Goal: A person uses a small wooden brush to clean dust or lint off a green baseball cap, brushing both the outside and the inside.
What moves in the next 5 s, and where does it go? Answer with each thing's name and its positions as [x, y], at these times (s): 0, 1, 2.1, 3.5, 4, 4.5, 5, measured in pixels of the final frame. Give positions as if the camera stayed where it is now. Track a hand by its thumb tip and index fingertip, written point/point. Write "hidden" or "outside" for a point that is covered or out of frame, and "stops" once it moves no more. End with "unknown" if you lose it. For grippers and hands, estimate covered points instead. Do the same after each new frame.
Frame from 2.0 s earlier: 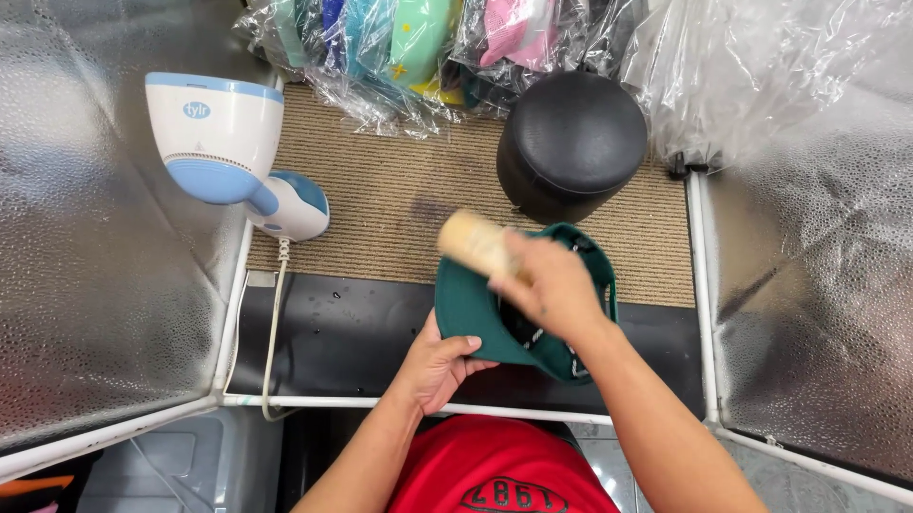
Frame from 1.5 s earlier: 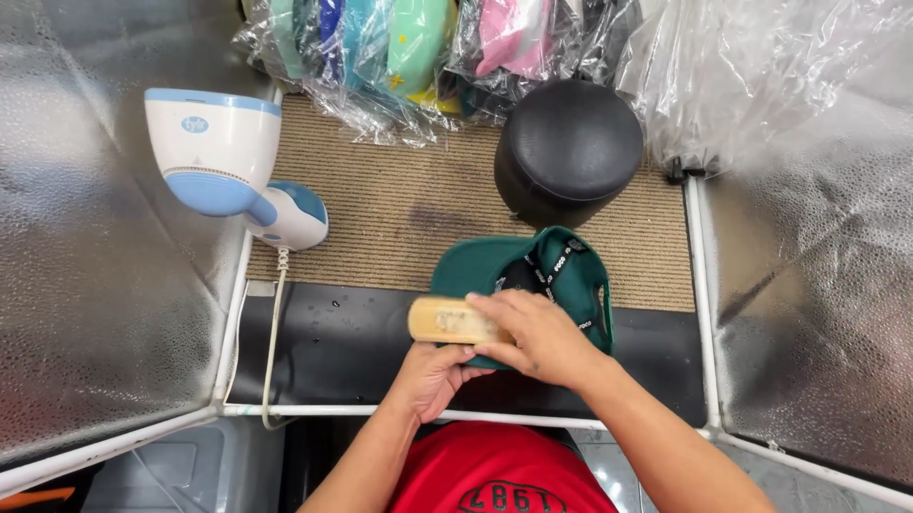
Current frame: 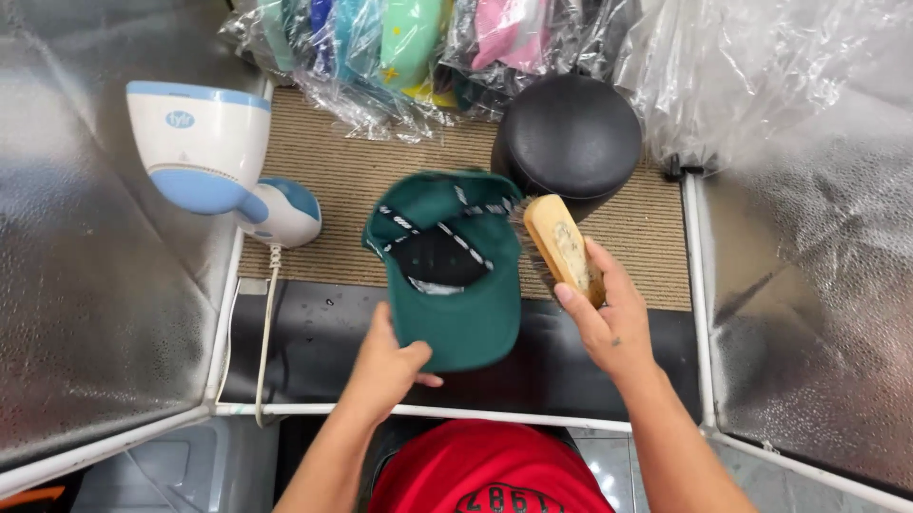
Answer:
green baseball cap: [445, 268] [458, 246] [462, 254] [455, 253] [466, 264] stops
small wooden brush: [564, 249] [537, 277] [493, 326] [530, 304] [560, 274] [521, 324] [493, 346]
left hand: [423, 347]/[411, 310] [466, 308]/[458, 296] [434, 292]/[436, 288] [433, 295]/[438, 290] [442, 301]/[449, 295] [440, 300]/[447, 292] [442, 297]/[448, 308]
right hand: [561, 290]/[589, 241] [530, 306]/[558, 271] [500, 365]/[513, 318] [524, 340]/[554, 301] [547, 302]/[583, 267] [525, 358]/[544, 318] [507, 388]/[515, 336]

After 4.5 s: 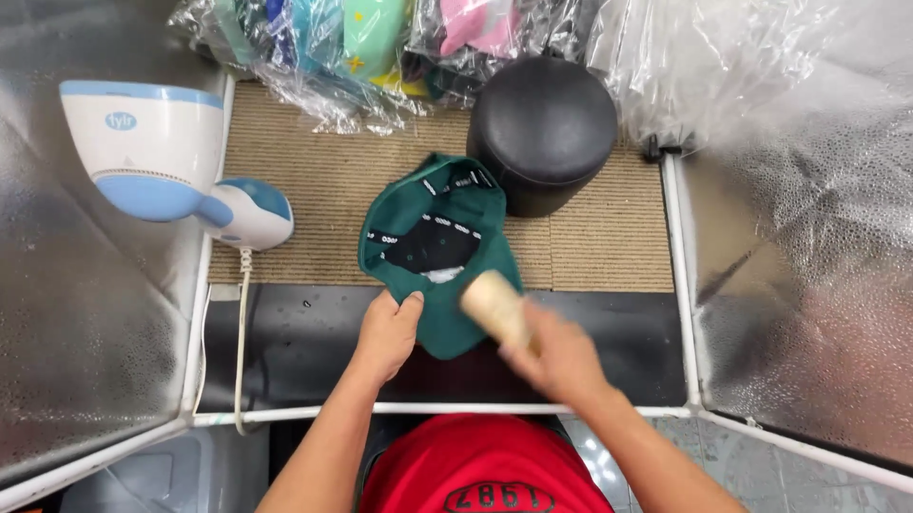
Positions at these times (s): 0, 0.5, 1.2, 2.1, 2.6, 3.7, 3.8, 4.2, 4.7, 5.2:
green baseball cap: [439, 252] [440, 249] [444, 259] [459, 261] [444, 259] [466, 258] [462, 258] [473, 255] [461, 265] [465, 264]
small wooden brush: [499, 312] [472, 336] [487, 286] [448, 289] [460, 293] [435, 287] [476, 271] [435, 289] [484, 277] [456, 290]
left hand: [414, 294]/[422, 285] [417, 291]/[424, 301] [444, 334]/[424, 291] [421, 321]/[394, 284] [410, 315]/[401, 297] [424, 324]/[424, 310] [423, 326]/[425, 310] [426, 325]/[428, 315] [412, 326]/[412, 318] [418, 323]/[415, 318]
right hand: [505, 347]/[522, 304] [488, 378]/[494, 325] [498, 300]/[499, 263] [459, 311]/[454, 278] [469, 319]/[466, 293] [448, 310]/[442, 279] [474, 293]/[481, 275] [450, 304]/[444, 276] [486, 300]/[486, 276] [467, 312]/[461, 284]

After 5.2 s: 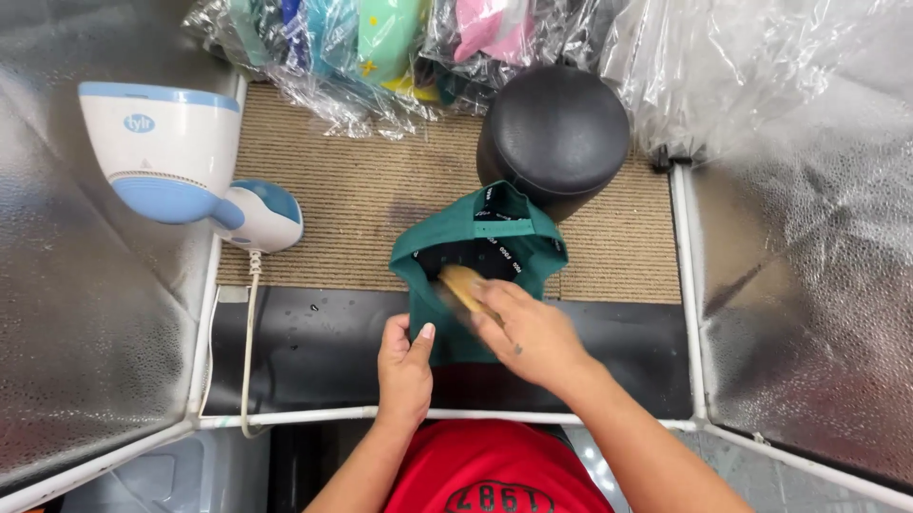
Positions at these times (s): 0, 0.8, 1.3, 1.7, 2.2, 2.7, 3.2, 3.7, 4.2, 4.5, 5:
green baseball cap: [476, 269] [484, 267] [479, 272] [490, 263] [483, 270] [474, 272] [475, 275] [477, 282] [479, 288] [478, 287] [472, 285]
small wooden brush: [468, 295] [478, 272] [473, 280] [452, 295] [472, 279] [491, 282] [454, 280] [472, 245] [488, 235] [488, 246] [502, 225]
left hand: [428, 327]/[425, 322] [425, 319]/[425, 306] [444, 321]/[440, 303] [447, 320]/[451, 308] [440, 327]/[447, 319] [434, 328]/[439, 321] [435, 316]/[434, 302] [428, 310]/[434, 305] [425, 324]/[428, 320] [424, 329]/[425, 324] [414, 331]/[416, 326]
right hand: [479, 318]/[472, 290] [486, 301]/[482, 274] [484, 286]/[481, 260] [459, 313]/[454, 285] [483, 310]/[481, 274] [492, 307]/[494, 280] [473, 317]/[463, 291] [488, 271]/[497, 250] [504, 258]/[505, 230] [500, 266]/[507, 236] [506, 249]/[499, 217]

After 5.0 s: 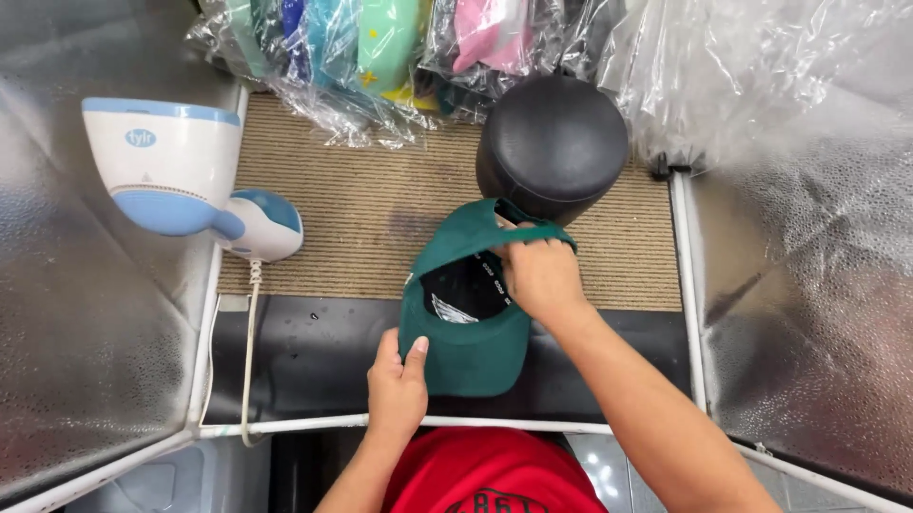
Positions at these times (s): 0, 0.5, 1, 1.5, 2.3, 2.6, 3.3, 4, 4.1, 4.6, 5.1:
green baseball cap: [478, 295] [471, 277] [473, 291] [461, 286] [454, 281] [452, 281] [451, 273] [461, 280] [461, 285] [443, 273] [444, 270]
small wooden brush: [508, 235] [491, 269] [477, 259] [496, 248] [489, 249] [481, 293] [486, 288] [463, 294] [509, 261] [465, 290] [450, 266]
left hand: [419, 340]/[421, 335] [423, 325]/[424, 321] [412, 313]/[416, 310] [397, 302]/[369, 281] [401, 319]/[401, 311] [398, 325]/[395, 315] [400, 314]/[399, 304] [394, 311]/[389, 300] [398, 311]/[392, 301] [385, 303]/[376, 296] [386, 295]/[378, 287]
right hand: [512, 260]/[505, 227] [492, 295]/[492, 264] [494, 287]/[491, 268] [495, 272]/[502, 243] [486, 272]/[493, 242] [486, 316]/[483, 292] [493, 331]/[485, 306] [476, 339]/[483, 319] [508, 298]/[522, 279] [481, 325]/[489, 310] [458, 310]/[466, 290]

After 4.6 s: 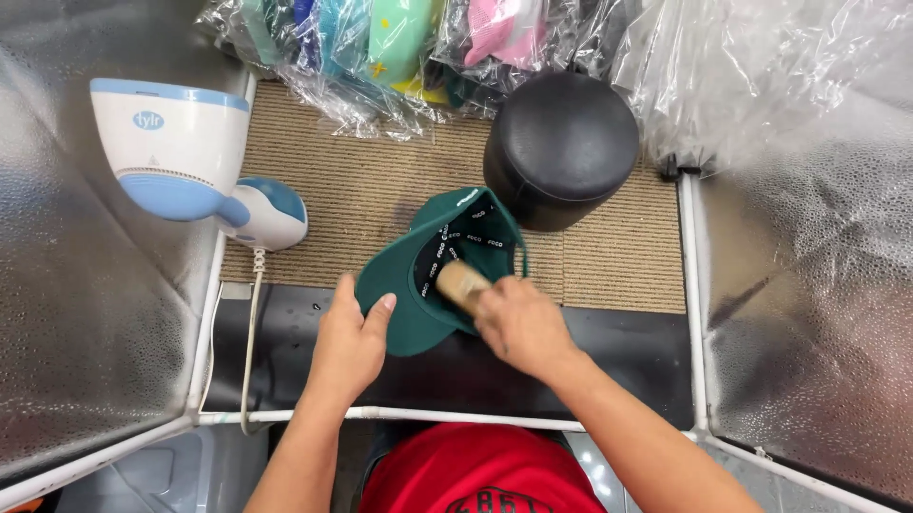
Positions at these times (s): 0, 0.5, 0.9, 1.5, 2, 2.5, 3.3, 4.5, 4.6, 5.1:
green baseball cap: [444, 271] [444, 268] [449, 278] [451, 274] [448, 272] [450, 271] [456, 284] [459, 265] [450, 263] [488, 246]
small wooden brush: [465, 288] [450, 264] [482, 252] [506, 245] [465, 262] [449, 286] [496, 248] [451, 298] [481, 267] [468, 250]
left hand: [385, 299]/[376, 293] [386, 292]/[378, 283] [386, 301]/[379, 297] [392, 300]/[379, 297] [388, 300]/[379, 296] [378, 303]/[377, 307] [385, 301]/[381, 293] [413, 266]/[408, 290] [395, 259]/[393, 276] [460, 208]/[456, 206]
right hand: [481, 324]/[489, 309] [458, 308]/[466, 288] [492, 291]/[502, 267] [512, 281]/[521, 266] [479, 297]/[487, 283] [458, 303]/[460, 272] [489, 280]/[507, 256] [458, 334]/[459, 295] [481, 304]/[490, 269] [479, 286]/[485, 261]

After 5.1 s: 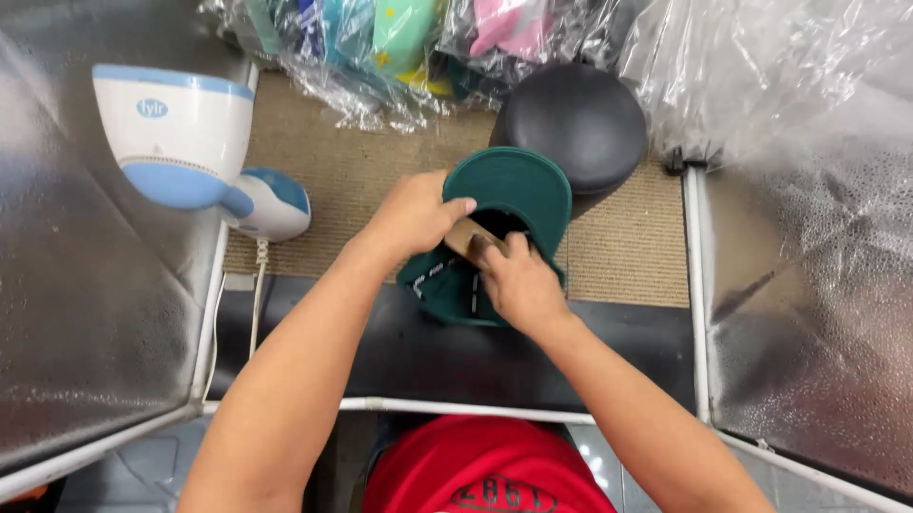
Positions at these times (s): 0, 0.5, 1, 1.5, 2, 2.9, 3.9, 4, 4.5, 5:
green baseball cap: [494, 238] [503, 233] [495, 225] [481, 223] [482, 233] [481, 232] [470, 239] [481, 246] [502, 240] [498, 241]
small wooden brush: [474, 242] [453, 288] [450, 275] [465, 226] [445, 287] [468, 234] [440, 314] [461, 317] [494, 257] [472, 303]
left hand: [467, 200]/[462, 198] [479, 200]/[469, 179] [470, 187]/[458, 173] [458, 180]/[452, 172] [459, 187]/[458, 175] [457, 193]/[449, 179] [440, 201]/[435, 200] [453, 205]/[439, 199] [484, 202]/[475, 192] [473, 210]/[467, 197]
right hand: [484, 279]/[490, 254] [475, 316]/[473, 288] [468, 300]/[464, 277] [478, 259]/[482, 238] [462, 305]/[457, 289] [472, 268]/[481, 248] [449, 341]/[449, 319] [471, 340]/[472, 320] [493, 296]/[497, 273] [485, 336]/[488, 316]

